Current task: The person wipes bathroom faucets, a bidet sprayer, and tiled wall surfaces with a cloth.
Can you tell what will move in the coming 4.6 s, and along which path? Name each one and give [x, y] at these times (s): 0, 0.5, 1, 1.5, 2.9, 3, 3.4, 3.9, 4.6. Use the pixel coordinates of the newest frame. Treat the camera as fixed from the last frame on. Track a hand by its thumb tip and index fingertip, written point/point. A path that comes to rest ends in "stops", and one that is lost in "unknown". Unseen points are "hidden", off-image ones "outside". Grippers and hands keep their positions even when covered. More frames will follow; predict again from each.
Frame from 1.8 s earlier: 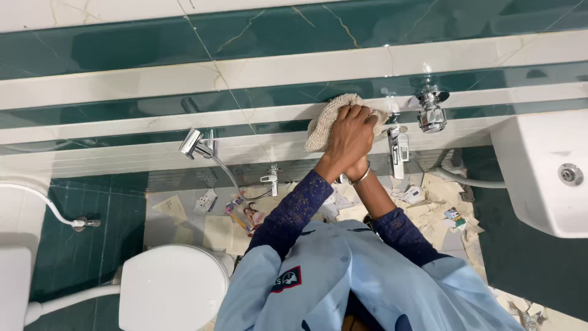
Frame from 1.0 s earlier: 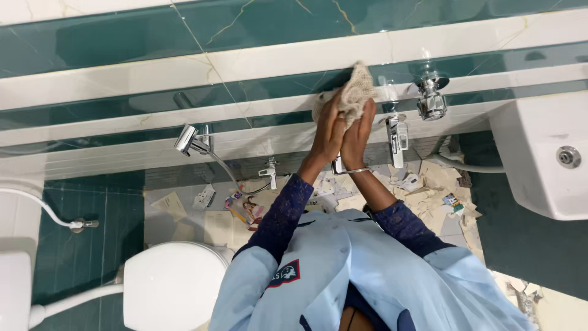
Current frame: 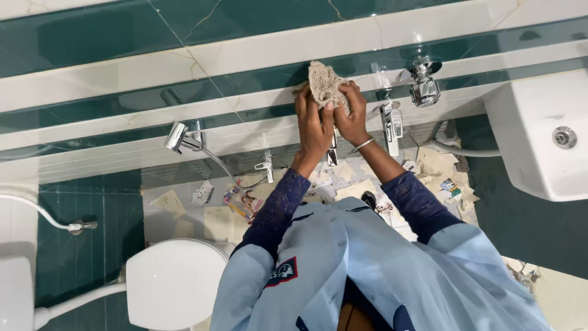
beige cleaning cloth: [326, 87] [343, 88] [331, 87] [328, 89] [351, 90] [345, 90] [325, 117] [316, 143] [331, 169]
left hand: [330, 103]/[322, 86] [357, 103]/[349, 84] [369, 100]/[363, 84] [310, 105]/[319, 94] [355, 108]/[353, 83] [341, 115]/[336, 87] [341, 143]/[326, 126] [321, 159]/[311, 146] [336, 188]/[333, 184]
right hand: [336, 102]/[337, 88] [364, 98]/[358, 87] [369, 98]/[341, 90] [325, 111]/[325, 93] [362, 102]/[354, 89] [351, 103]/[352, 84] [330, 132]/[319, 118] [324, 147]/[318, 132] [343, 183]/[332, 172]

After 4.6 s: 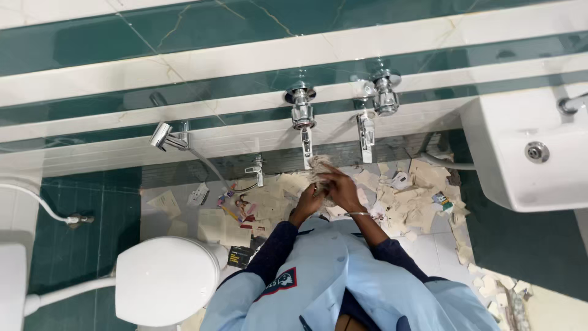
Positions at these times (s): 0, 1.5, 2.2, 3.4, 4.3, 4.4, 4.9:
beige cleaning cloth: [321, 171] [366, 131] [302, 196] [197, 125] [177, 119] [181, 120] [193, 131]
left hand: [325, 191]/[322, 187] [361, 168]/[351, 163] [294, 212]/[282, 203] [188, 137]/[191, 128] [168, 139]/[167, 131] [169, 135]/[171, 131] [190, 155]/[176, 139]
right hand: [331, 186]/[320, 174] [368, 148]/[369, 131] [307, 197]/[305, 196] [204, 133]/[197, 134] [180, 135]/[183, 119] [187, 133]/[187, 120] [200, 149]/[197, 132]

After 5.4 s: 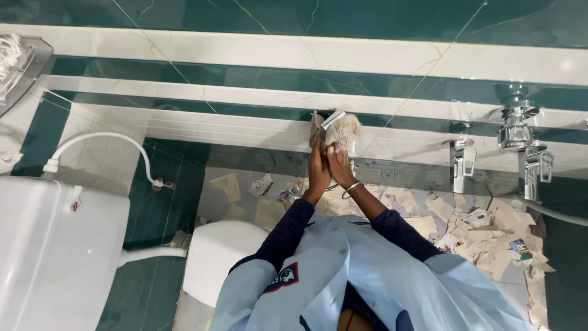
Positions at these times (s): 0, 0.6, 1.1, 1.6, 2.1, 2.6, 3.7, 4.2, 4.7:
beige cleaning cloth: [342, 132] [347, 127] [345, 122] [339, 162] [339, 164] [339, 179] [345, 181] [378, 187] [368, 165]
chrome bidet sprayer with hose: [332, 120] [332, 120] [332, 118] [324, 118] [320, 134] [318, 140] [256, 144] [209, 141] [333, 156]
left hand: [330, 151]/[317, 132] [329, 158]/[320, 142] [331, 131]/[322, 117] [315, 123]/[317, 118] [317, 139]/[313, 137] [324, 140]/[310, 153] [230, 128]/[245, 130] [173, 122]/[195, 128] [338, 143]/[340, 150]
right hand: [329, 148]/[326, 154] [332, 140]/[331, 146] [329, 135]/[329, 127] [336, 124]/[325, 123] [331, 144]/[324, 140] [328, 149]/[323, 147] [342, 189]/[339, 185] [369, 190]/[378, 180] [366, 164]/[366, 159]

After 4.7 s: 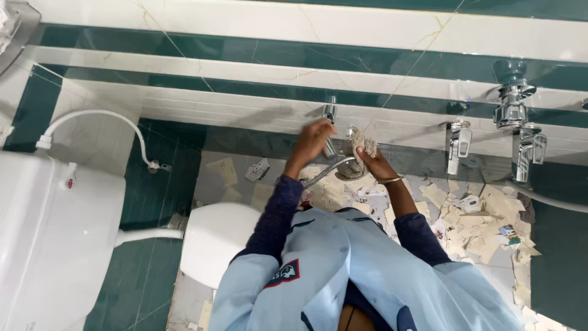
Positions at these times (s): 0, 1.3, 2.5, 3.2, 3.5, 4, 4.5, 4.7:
beige cleaning cloth: [360, 151] [362, 160] [361, 174] [393, 171] [361, 176] [374, 173] [361, 160] [374, 158]
chrome bidet sprayer with hose: [327, 140] [377, 195] [351, 206] [356, 204] [364, 207] stops
left hand: [332, 127]/[334, 135] [369, 181]/[374, 182] [338, 204]/[342, 195] [346, 197]/[349, 192] [355, 199]/[359, 195] stops
right hand: [359, 149]/[358, 145] [365, 158]/[362, 164] [360, 180]/[354, 170] [379, 181]/[378, 171] [365, 179]/[360, 172] [374, 178]/[371, 169] [366, 164]/[364, 153] [377, 155]/[375, 155]

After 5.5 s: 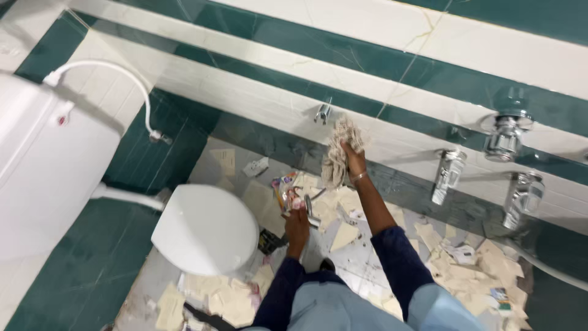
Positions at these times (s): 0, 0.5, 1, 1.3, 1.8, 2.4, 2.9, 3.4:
beige cleaning cloth: [342, 147] [340, 88] [330, 97] [305, 96] [335, 141] [316, 116] [331, 109] [325, 106]
chrome bidet sprayer with hose: [308, 217] [298, 137] [300, 121] [293, 117] [292, 118] [299, 118] [295, 120] [293, 117]
left hand: [304, 203]/[300, 200] [295, 136]/[288, 132] [294, 112]/[298, 116] [288, 107]/[289, 112] [284, 104]/[286, 113] [290, 104]/[294, 110] [288, 104]/[291, 113] [284, 102]/[289, 109]
right hand: [342, 142]/[343, 137] [335, 80]/[343, 73] [303, 109]/[301, 97] [301, 114]/[303, 92] [349, 128]/[344, 118] [324, 102]/[310, 101] [313, 110]/[315, 107] [288, 115]/[293, 110]

